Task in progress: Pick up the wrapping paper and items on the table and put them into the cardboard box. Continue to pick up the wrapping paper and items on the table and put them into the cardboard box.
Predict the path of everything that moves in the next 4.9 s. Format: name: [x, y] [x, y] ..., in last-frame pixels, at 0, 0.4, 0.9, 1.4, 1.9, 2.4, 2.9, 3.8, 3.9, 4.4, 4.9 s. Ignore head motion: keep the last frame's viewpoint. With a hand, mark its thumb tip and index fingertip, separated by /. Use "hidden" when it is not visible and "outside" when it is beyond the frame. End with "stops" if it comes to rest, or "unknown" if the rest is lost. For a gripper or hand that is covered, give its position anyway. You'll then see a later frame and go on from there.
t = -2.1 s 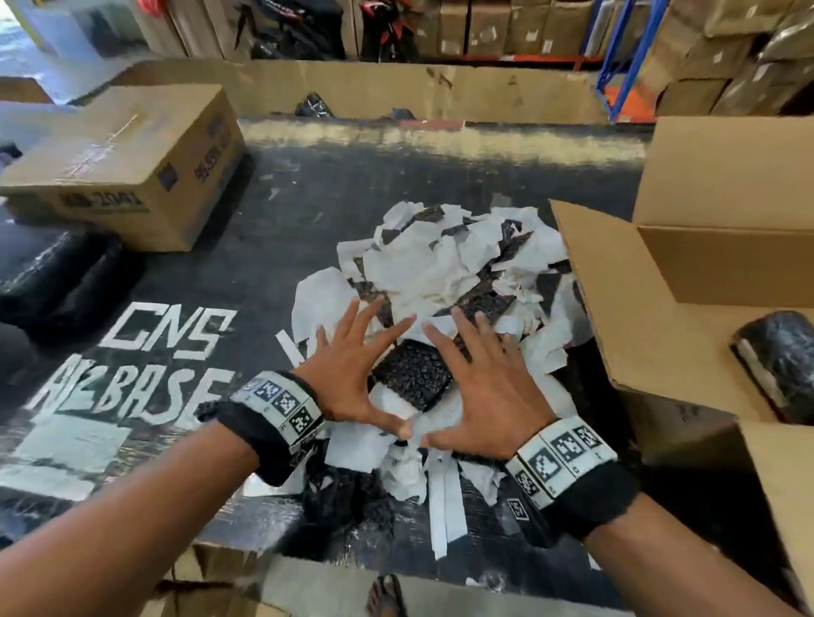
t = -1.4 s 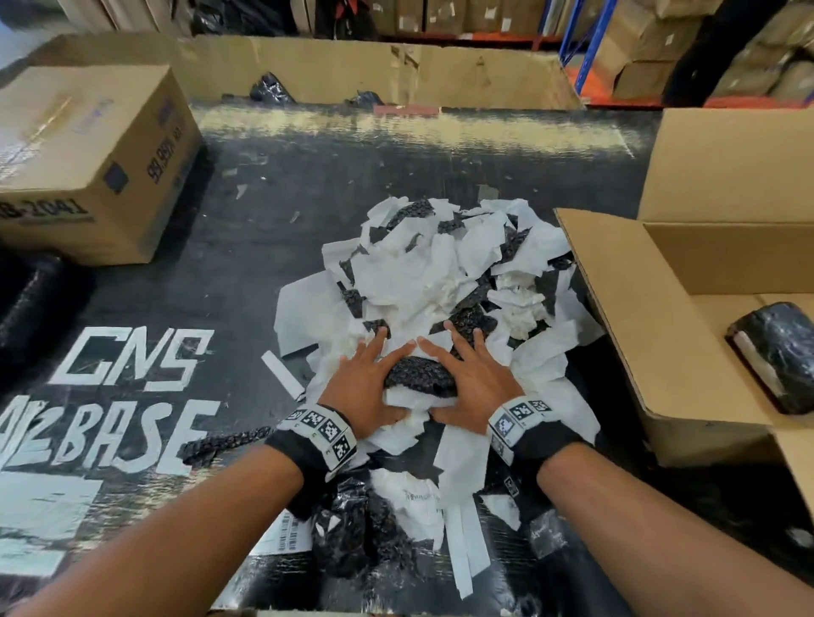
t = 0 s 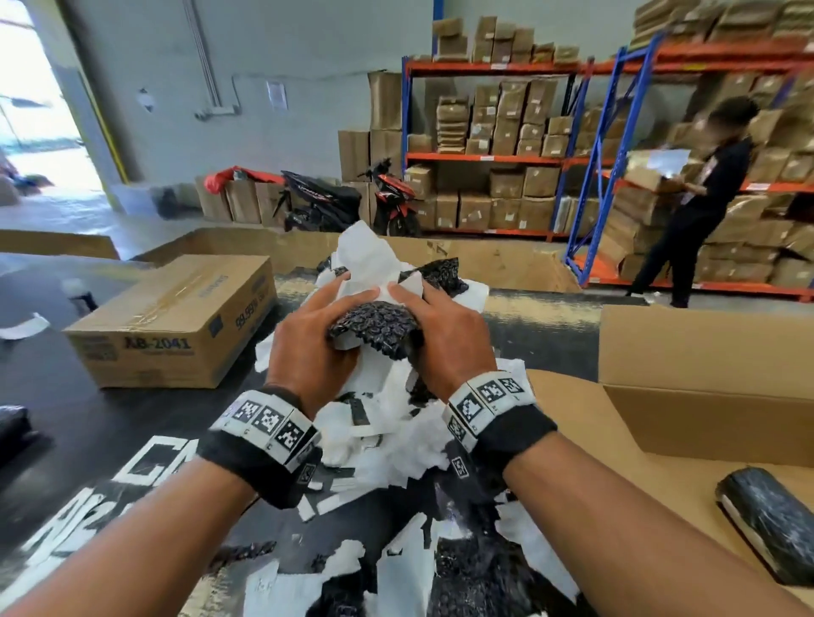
bunch of white paper and black bubble wrap: [378, 312] [587, 301] outside outside outside [770, 515] [785, 526] [762, 503] stops
left hand: [352, 342]/[374, 293] [565, 335]/[606, 271] outside outside outside/[752, 429] [746, 562]/[687, 465] [756, 561]/[694, 459] outside outside outside outside
right hand: [414, 333]/[394, 286] [647, 324]/[624, 260] outside outside outside outside/[758, 458] outside/[781, 478] outside outside outside outside/[536, 591]

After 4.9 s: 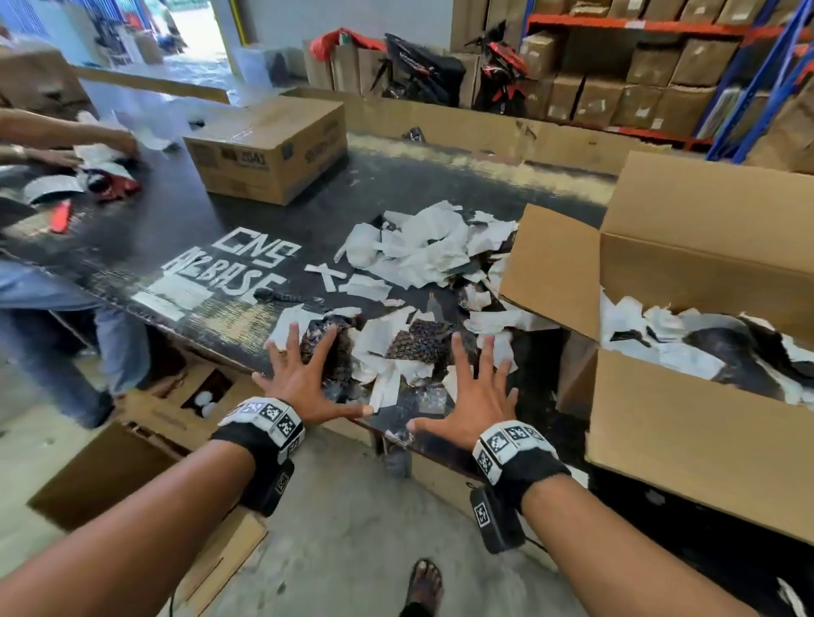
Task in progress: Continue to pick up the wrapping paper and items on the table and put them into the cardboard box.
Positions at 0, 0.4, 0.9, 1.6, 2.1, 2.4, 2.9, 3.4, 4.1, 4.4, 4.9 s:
bunch of white paper and black wrap scraps: [430, 244] [430, 244] [430, 244] [430, 244] [457, 244] [447, 242] [443, 231] [433, 243] [438, 251] [438, 247] [424, 163]
bunch of torn white paper and black plastic: [382, 346] [394, 309] [406, 285] [392, 277] stops
left hand: [370, 410]/[336, 326] [388, 360]/[368, 296] [394, 322]/[404, 262] [414, 246]/[420, 215] [440, 252]/[444, 224] [426, 254]/[438, 227] [417, 226]/[437, 198] [413, 271]/[436, 218] [422, 265]/[437, 240] [419, 252]/[440, 235] [403, 181]/[430, 146]
right hand: [409, 425]/[459, 334] [401, 357]/[436, 307] [414, 292]/[438, 280] [455, 235]/[500, 221] [468, 231]/[516, 237] [442, 236]/[476, 251] [462, 208]/[507, 208] [418, 258]/[452, 218] [427, 267]/[447, 232] [438, 257]/[448, 226] [427, 188]/[436, 136]

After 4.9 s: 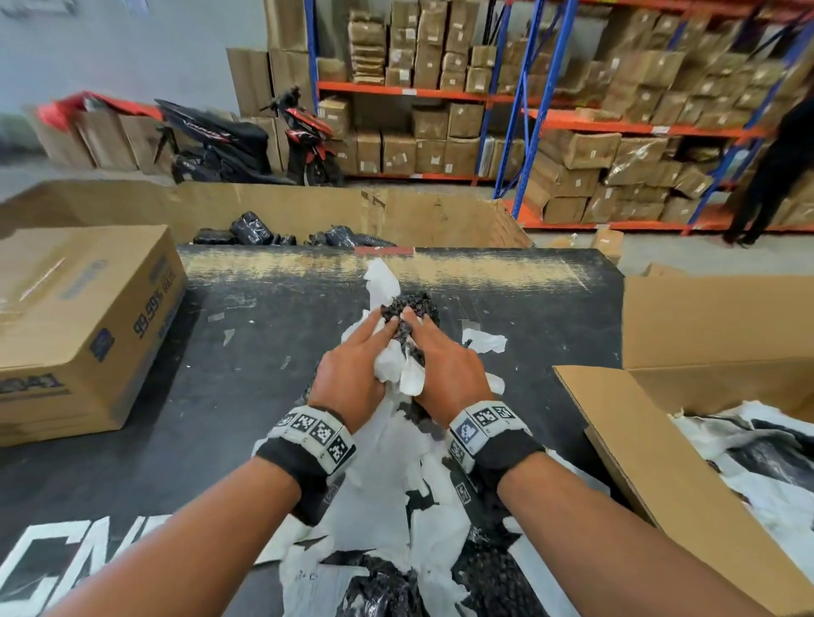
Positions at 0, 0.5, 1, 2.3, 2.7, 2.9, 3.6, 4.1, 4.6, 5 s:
bunch of white paper and black wrap scraps: [399, 343] [366, 292] [708, 481] outside outside outside [791, 486] outside outside [748, 465]
left hand: [374, 376]/[400, 317] [332, 349]/[357, 253] [616, 564]/[713, 379] outside outside/[809, 387] outside outside/[736, 422] outside/[731, 405] outside/[728, 433] outside
right hand: [415, 377]/[409, 305] [397, 336]/[378, 235] [674, 491]/[733, 330] outside outside outside [791, 485]/[731, 433] outside/[791, 388] outside/[784, 413] outside

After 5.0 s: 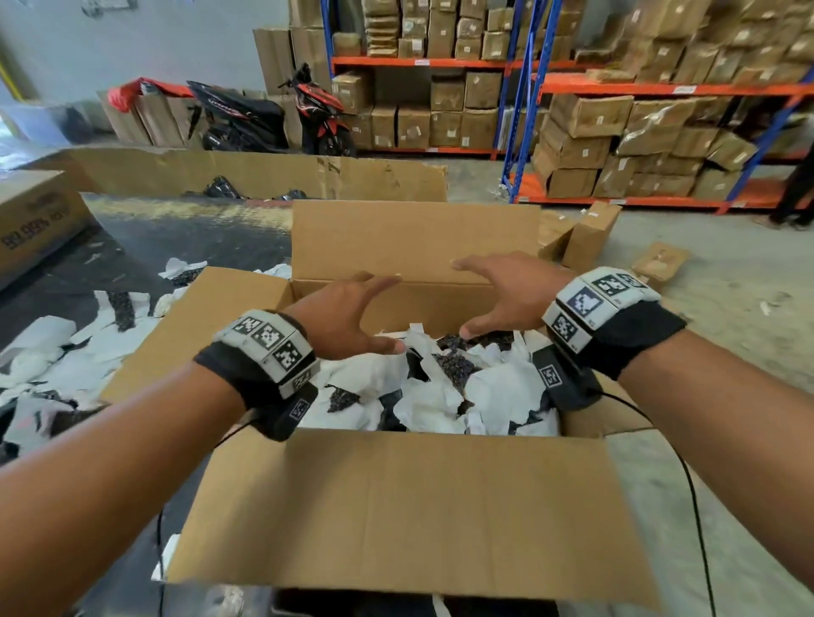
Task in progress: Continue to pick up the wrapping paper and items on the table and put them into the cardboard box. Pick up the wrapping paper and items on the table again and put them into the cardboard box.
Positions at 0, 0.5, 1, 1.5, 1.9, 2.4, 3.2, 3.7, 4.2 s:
bunch of torn white paper and black plastic: [70, 363] [70, 363] [70, 363] [70, 363] [69, 368] [128, 366] [144, 348] [186, 328] [189, 331]
left hand: [406, 346]/[400, 275] [238, 428]/[226, 337] outside [11, 553]/[14, 450] [18, 433]/[16, 394] [69, 376]/[68, 339] [77, 341]/[109, 323] [162, 270]/[176, 252] [177, 304]/[203, 273]
right hand: [460, 335]/[453, 262] [246, 417]/[259, 335] outside [56, 535]/[105, 436] [55, 424]/[86, 399] [160, 378]/[213, 355] [150, 341]/[194, 338] [201, 261]/[246, 257] [175, 296]/[209, 265]

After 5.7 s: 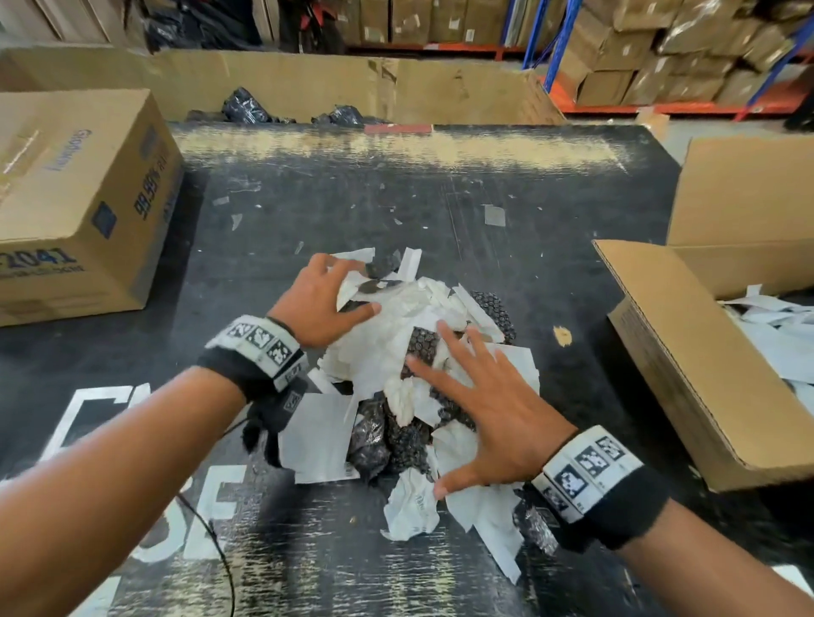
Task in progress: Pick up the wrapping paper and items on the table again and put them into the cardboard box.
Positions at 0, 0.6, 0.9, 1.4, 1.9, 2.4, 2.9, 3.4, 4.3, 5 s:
bunch of torn white paper and black plastic: [407, 375] [422, 363] [420, 374] [420, 376] [409, 390] [407, 386] [407, 381] [403, 381] [403, 333] [421, 243]
left hand: [377, 307]/[364, 269] [430, 316]/[415, 269] [417, 303]/[417, 302] [416, 378]/[416, 343] [412, 456]/[416, 361] [400, 482]/[406, 364] [402, 472]/[401, 351] [405, 436]/[399, 351] [374, 377]/[397, 312] [386, 298]/[420, 197]
right hand: [437, 494]/[415, 357] [411, 472]/[389, 369] [404, 470]/[387, 370] [397, 443]/[404, 372] [420, 442]/[429, 385] [435, 467]/[404, 348] [455, 461]/[411, 336] [417, 420]/[403, 339] [442, 349]/[403, 288] [477, 250]/[421, 146]

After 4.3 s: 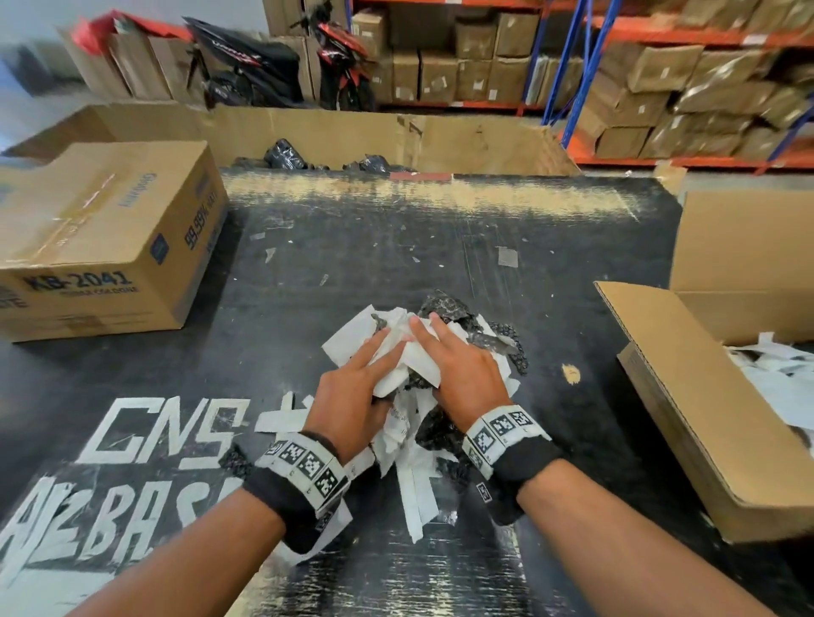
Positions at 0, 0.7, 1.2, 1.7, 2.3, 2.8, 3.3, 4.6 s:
bunch of torn white paper and black plastic: [413, 359] [444, 282] [691, 318] outside outside outside outside outside
left hand: [385, 399]/[409, 339] [396, 319]/[427, 236] [552, 354]/[660, 214] outside outside outside outside outside/[793, 356]
right hand: [450, 376]/[416, 317] [478, 282]/[431, 196] [648, 282]/[631, 138] outside outside outside outside outside/[806, 356]

